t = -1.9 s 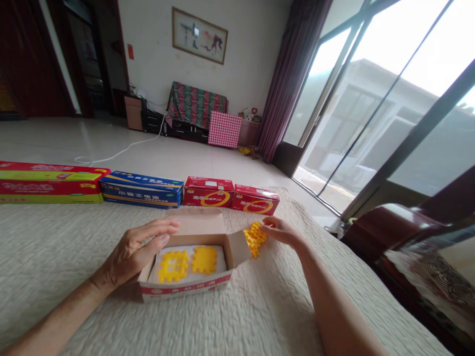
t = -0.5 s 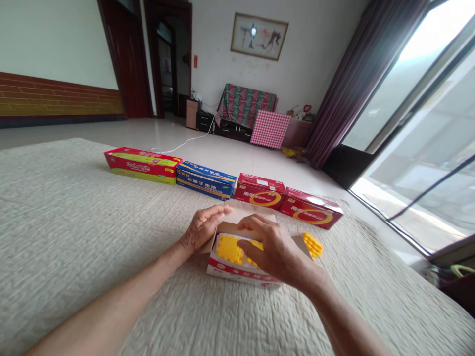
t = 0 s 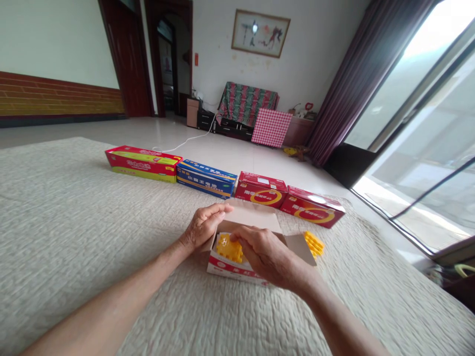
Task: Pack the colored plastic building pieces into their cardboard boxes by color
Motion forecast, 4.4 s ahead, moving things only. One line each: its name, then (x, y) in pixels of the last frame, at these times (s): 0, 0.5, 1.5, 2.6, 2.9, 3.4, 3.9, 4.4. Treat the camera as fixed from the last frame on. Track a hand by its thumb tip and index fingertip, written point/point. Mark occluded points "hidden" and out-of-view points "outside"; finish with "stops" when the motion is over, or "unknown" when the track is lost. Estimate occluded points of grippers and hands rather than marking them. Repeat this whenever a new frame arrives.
solid yellow square building piece: hidden hidden (316, 229) (260, 249) stops
yellow square frame building piece: hidden hidden hidden hidden hidden (309, 243) (262, 232) (231, 244)
right hand: (243, 241)/(233, 247) (267, 224)/(256, 227) (318, 233)/(317, 229) (306, 230)/(299, 221) (319, 238)/(313, 232) (315, 243)/(313, 242) (271, 243)/(269, 230) (255, 233)/(255, 223)

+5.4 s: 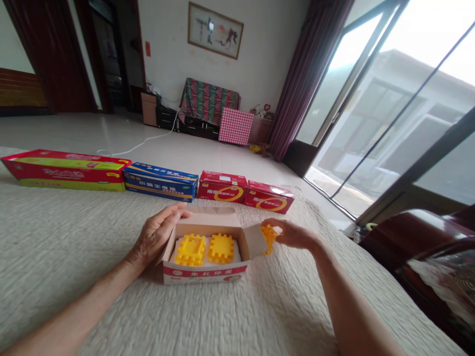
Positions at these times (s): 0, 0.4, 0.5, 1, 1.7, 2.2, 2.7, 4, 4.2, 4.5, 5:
yellow square frame building piece: (269, 234) (270, 208) (254, 214) (226, 241) hidden hidden (223, 246) stops
yellow square frame building piece: hidden hidden hidden hidden hidden hidden hidden (209, 238) (196, 240) (187, 250) (187, 250)
right hand: (282, 239)/(261, 226) (271, 220)/(262, 201) (257, 226)/(249, 205) (230, 252)/(226, 237) (202, 259)/(195, 257) (199, 263)/(194, 259) (274, 222)/(264, 212) (203, 253)/(200, 238) (192, 253)/(191, 236) (210, 227)/(209, 217) (275, 238)/(264, 221)

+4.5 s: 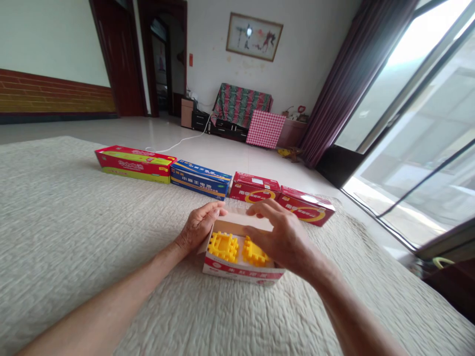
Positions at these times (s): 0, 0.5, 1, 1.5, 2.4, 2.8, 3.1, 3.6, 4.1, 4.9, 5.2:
yellow square frame building piece: hidden hidden (303, 245) (306, 229) (298, 217) (262, 245) (258, 248) stops
right hand: (250, 228)/(249, 217) (312, 252)/(299, 231) (300, 252)/(292, 243) (310, 232)/(301, 229) (301, 228)/(298, 211) (276, 257)/(266, 243) (268, 259)/(263, 238) (252, 263)/(238, 244) (230, 288)/(225, 252) (235, 285)/(229, 251) (308, 215)/(297, 209)

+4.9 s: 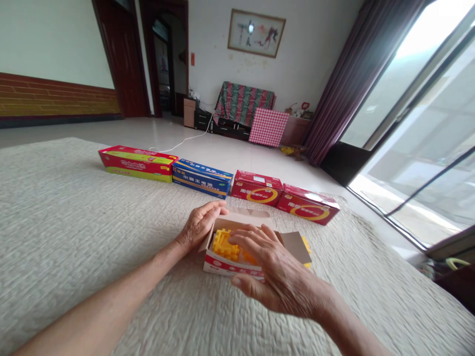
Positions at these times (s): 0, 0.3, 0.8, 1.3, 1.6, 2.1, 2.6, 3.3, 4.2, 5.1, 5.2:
yellow square frame building piece: hidden hidden (303, 252) (305, 250) (306, 224) (232, 235) (226, 240) (226, 240) hidden hidden hidden
solid yellow square building piece: hidden hidden hidden hidden hidden hidden hidden (304, 253) (239, 235) (225, 237) (225, 237)
right hand: (234, 283)/(229, 250) (310, 213)/(299, 207) (305, 268)/(293, 240) (312, 260)/(302, 241) (309, 240)/(306, 219) (237, 249)/(232, 230) (313, 216)/(305, 211) (304, 269)/(297, 250) (241, 246)/(237, 227) (313, 252)/(297, 231) (309, 252)/(295, 235)

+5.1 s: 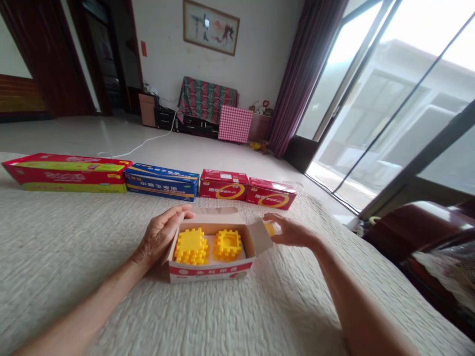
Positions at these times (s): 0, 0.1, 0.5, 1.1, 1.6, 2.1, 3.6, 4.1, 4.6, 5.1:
white and red cardboard box: (212, 254) (212, 254) (212, 254) (212, 254) (212, 254) (212, 254) (214, 260) (216, 260) stops
solid yellow square building piece: (269, 228) (269, 229) (271, 211) (229, 239) (227, 241) (227, 250) (227, 250) (227, 250) hidden hidden
left hand: (184, 213)/(189, 211) (184, 213)/(189, 211) (184, 213)/(189, 211) (183, 212)/(190, 211) (183, 213)/(190, 211) (162, 209)/(168, 203) (185, 239)/(178, 213) (187, 243)/(189, 221) (186, 240)/(188, 224) (181, 237)/(191, 225)
right hand: (277, 236)/(263, 220) (274, 237)/(261, 224) (270, 218)/(267, 209) (235, 248)/(227, 233) (237, 240)/(228, 230) (280, 237)/(273, 224) (255, 255)/(252, 236) (254, 254)/(257, 224) (249, 262)/(248, 247) (249, 266)/(246, 253)

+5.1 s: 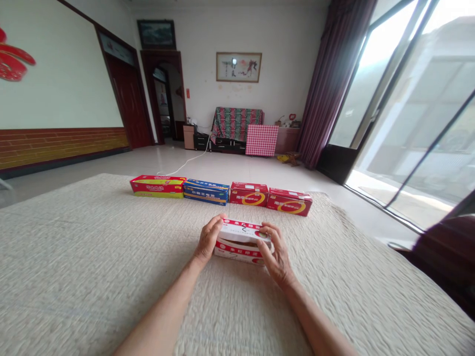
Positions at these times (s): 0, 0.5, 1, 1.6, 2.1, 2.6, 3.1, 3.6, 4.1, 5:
white and red cardboard box: (241, 241) (241, 240) (241, 241) (241, 240) (243, 242) (235, 269) (228, 275) (228, 274) (224, 272) (230, 264)
left hand: (221, 220)/(226, 216) (223, 225)/(227, 218) (222, 227)/(227, 218) (221, 228)/(226, 219) (241, 246)/(246, 236) (230, 262)/(238, 255) (219, 276)/(228, 266) (220, 276)/(229, 267) (225, 272)/(227, 248) (226, 269)/(228, 241)
right hand: (261, 240)/(260, 233) (263, 238)/(259, 237) (261, 238)/(254, 232) (261, 240)/(265, 226) (259, 249)/(267, 230) (263, 276)/(264, 255) (260, 283)/(255, 264) (259, 281)/(261, 258) (245, 284)/(233, 266) (247, 276)/(239, 254)

